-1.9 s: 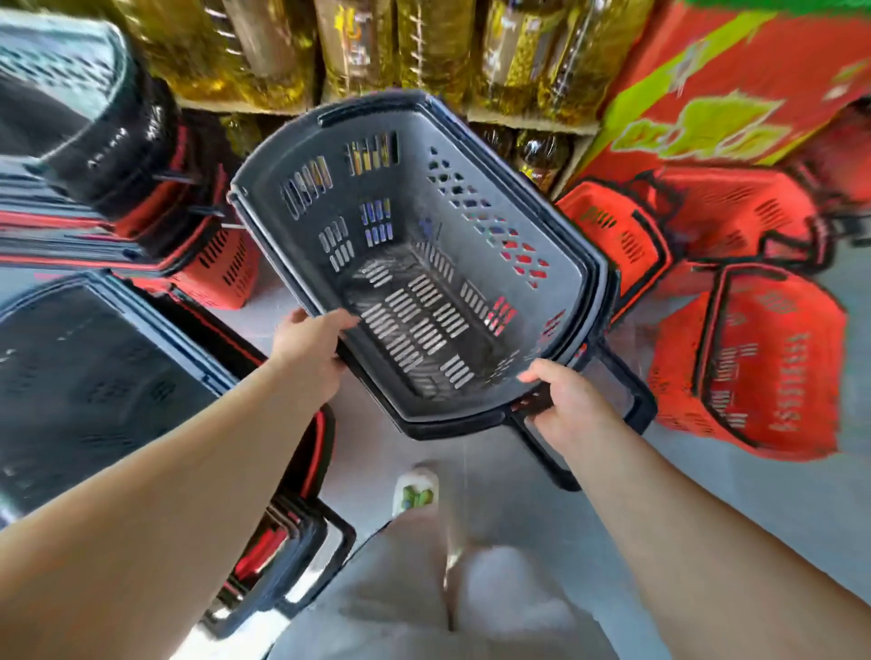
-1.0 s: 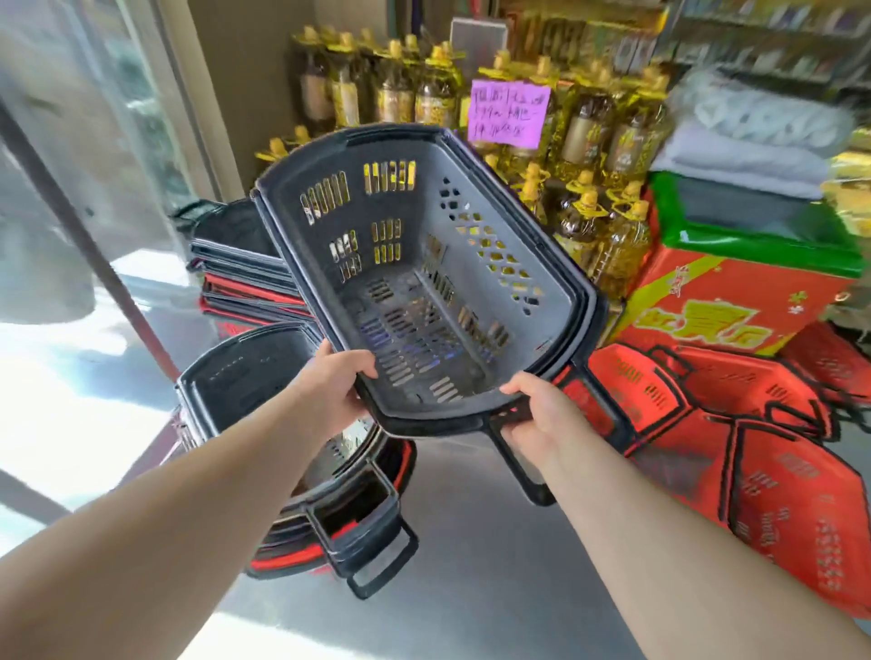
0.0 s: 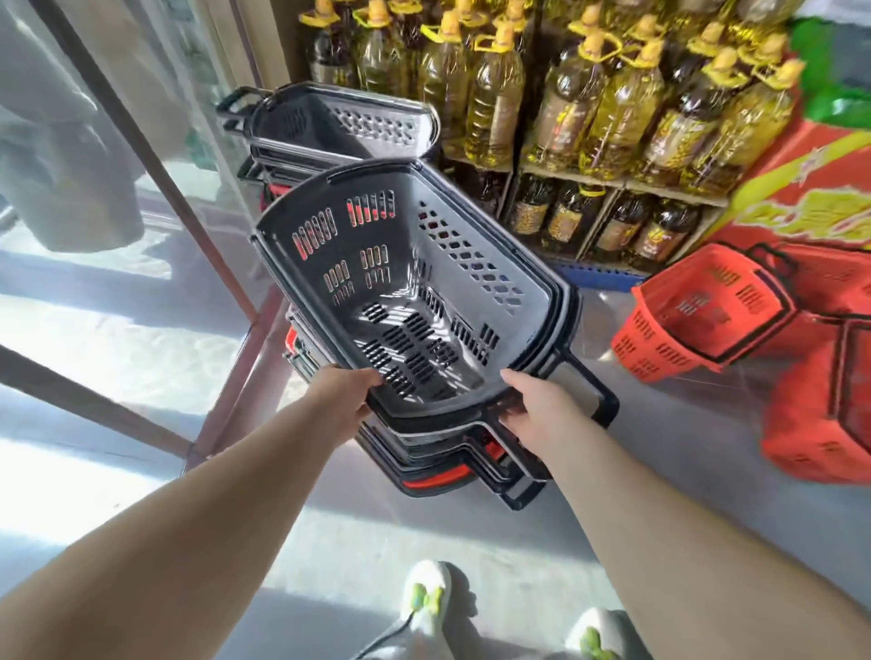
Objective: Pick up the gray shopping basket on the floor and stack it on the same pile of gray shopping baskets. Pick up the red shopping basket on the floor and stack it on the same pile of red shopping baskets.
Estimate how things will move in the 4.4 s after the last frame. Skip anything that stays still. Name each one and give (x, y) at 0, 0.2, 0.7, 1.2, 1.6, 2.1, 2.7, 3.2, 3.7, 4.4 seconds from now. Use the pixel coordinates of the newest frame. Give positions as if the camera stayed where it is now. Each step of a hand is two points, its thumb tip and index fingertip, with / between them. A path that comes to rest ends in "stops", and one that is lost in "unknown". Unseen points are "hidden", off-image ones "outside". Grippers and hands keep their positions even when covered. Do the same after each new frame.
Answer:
gray shopping basket: (415, 297) (406, 303) (294, 358) stops
red shopping basket: (705, 310) (705, 310) (705, 310) (705, 310) (705, 310) (705, 310) (705, 310) (710, 301) (673, 307) (650, 313)
left hand: (381, 380)/(371, 374) (379, 388)/(354, 371) (545, 355)/(544, 338) outside outside outside (794, 305)/(786, 307) (733, 357)/(727, 338) (666, 352)/(668, 338) (678, 345)/(663, 360)
right hand: (491, 375)/(492, 374) (495, 383)/(487, 378) (674, 421)/(665, 406) outside outside outside (863, 294)/(852, 293) (770, 341)/(764, 318) (715, 351)/(704, 340) (727, 333)/(747, 339)

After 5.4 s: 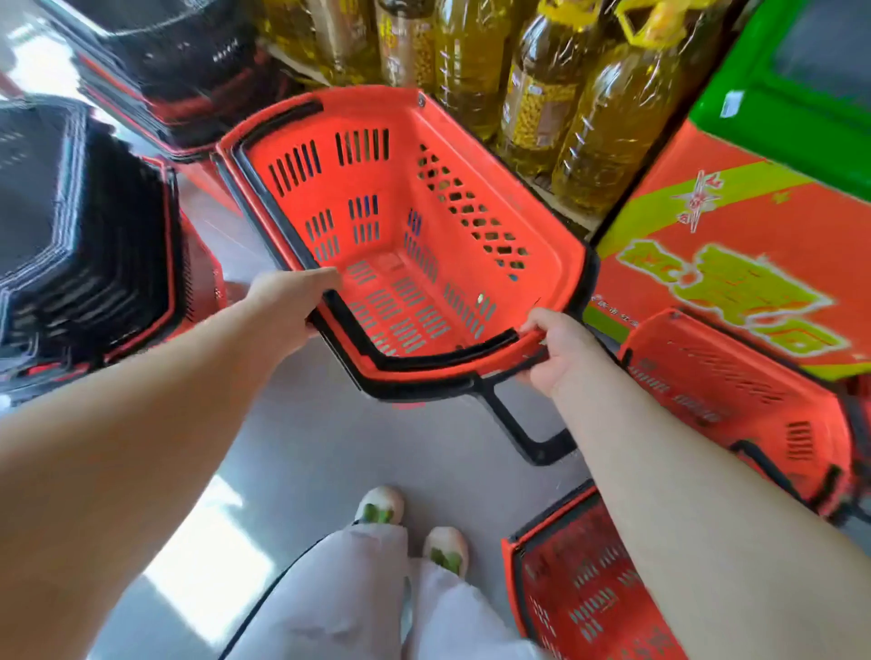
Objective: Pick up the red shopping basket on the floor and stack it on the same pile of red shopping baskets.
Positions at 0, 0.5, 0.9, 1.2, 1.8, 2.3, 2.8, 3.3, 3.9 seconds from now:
red shopping basket: (406, 242) (219, 107) outside outside outside outside outside outside hidden
left hand: (341, 281)/(328, 274) (169, 284)/(175, 277) outside outside outside outside outside outside (228, 409)/(269, 399)
right hand: (520, 334)/(531, 331) (349, 217)/(357, 210) outside outside outside outside outside outside outside/(292, 639)

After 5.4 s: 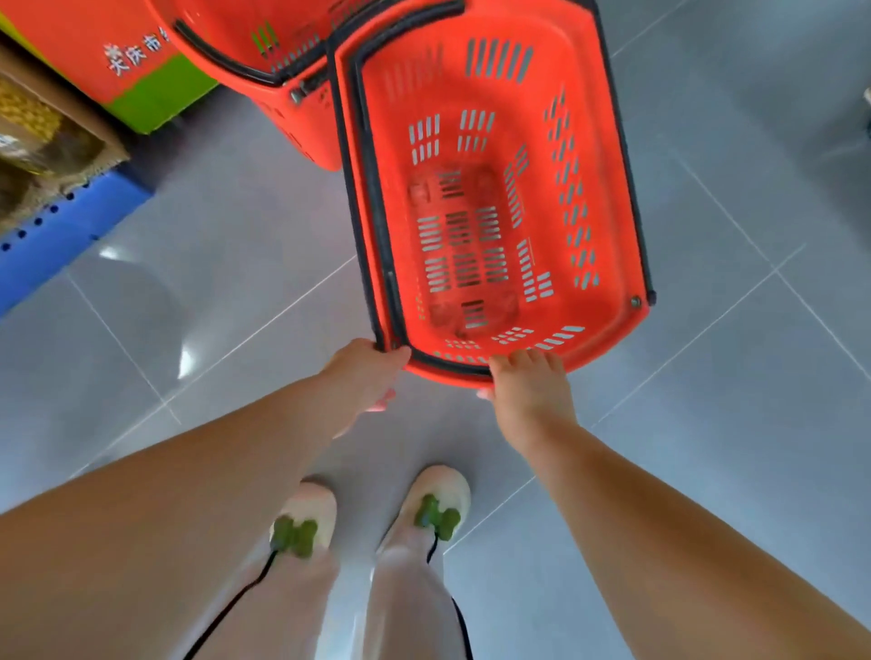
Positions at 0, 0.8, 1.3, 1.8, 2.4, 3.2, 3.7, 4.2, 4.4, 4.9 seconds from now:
red shopping basket: (490, 191) (349, 275) (283, 320) (277, 322) (233, 320) hidden hidden hidden hidden hidden
left hand: (406, 346)/(396, 358) (125, 395)/(108, 385) (175, 458)/(184, 475) (140, 390)/(149, 400) (153, 396)/(149, 363) unknown
right hand: (480, 384)/(494, 361) (315, 490)/(300, 468) (278, 413)/(274, 365) (419, 360)/(488, 327) (373, 376)/(386, 373) unknown

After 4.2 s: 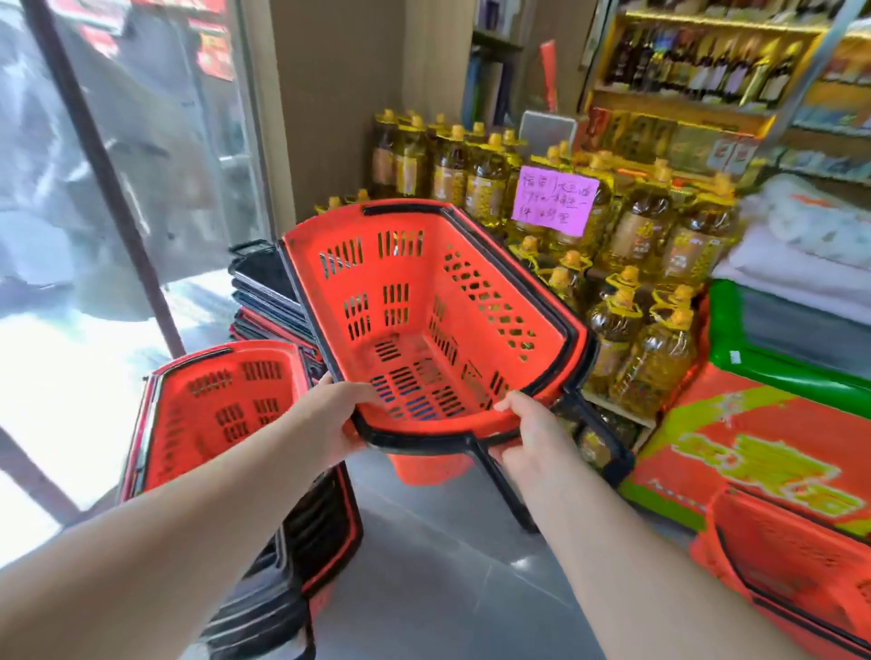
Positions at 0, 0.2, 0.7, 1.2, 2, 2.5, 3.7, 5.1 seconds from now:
red shopping basket: (435, 329) (336, 293) (188, 323) (201, 383) (212, 474) stops
red shopping basket: (789, 565) (789, 565) (789, 565) (789, 565) (789, 565) (789, 565) (789, 565) (725, 568)
left hand: (384, 410)/(383, 373) (264, 361)/(255, 329) (65, 361)/(76, 342) (90, 450)/(108, 425) (377, 435)/(384, 421) (737, 497)/(739, 492) outside (794, 616)/(788, 632)
right hand: (492, 411)/(502, 407) (377, 361)/(389, 359) (193, 374)/(202, 369) (192, 459)/(197, 457) (470, 510)/(480, 496) outside outside outside

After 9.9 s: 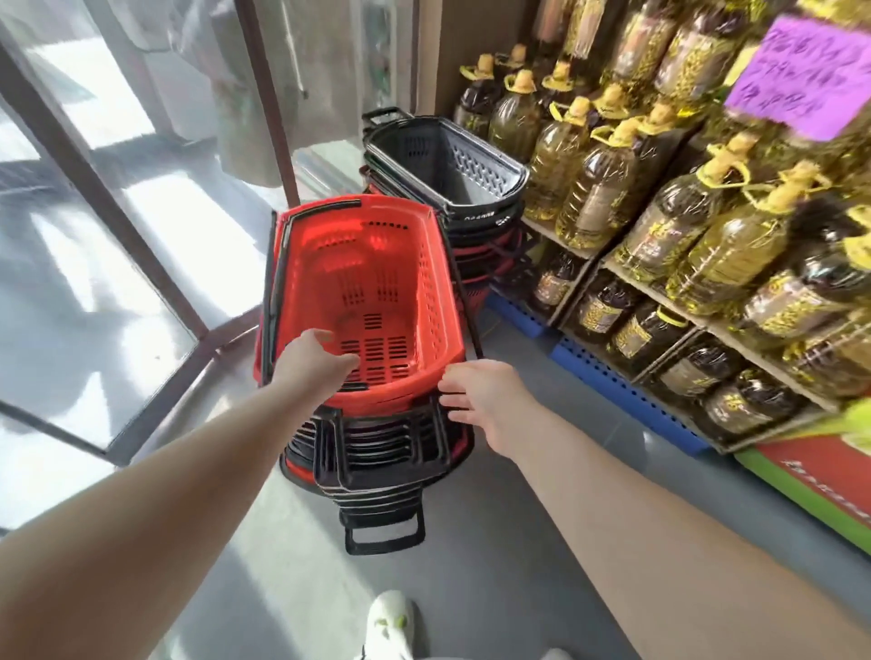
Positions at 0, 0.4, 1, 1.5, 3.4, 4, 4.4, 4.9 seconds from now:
left hand: (355, 351)/(330, 329) (657, 379)/(642, 357) outside outside outside outside outside outside
right hand: (445, 379)/(440, 378) (768, 422)/(758, 412) outside outside outside outside outside outside

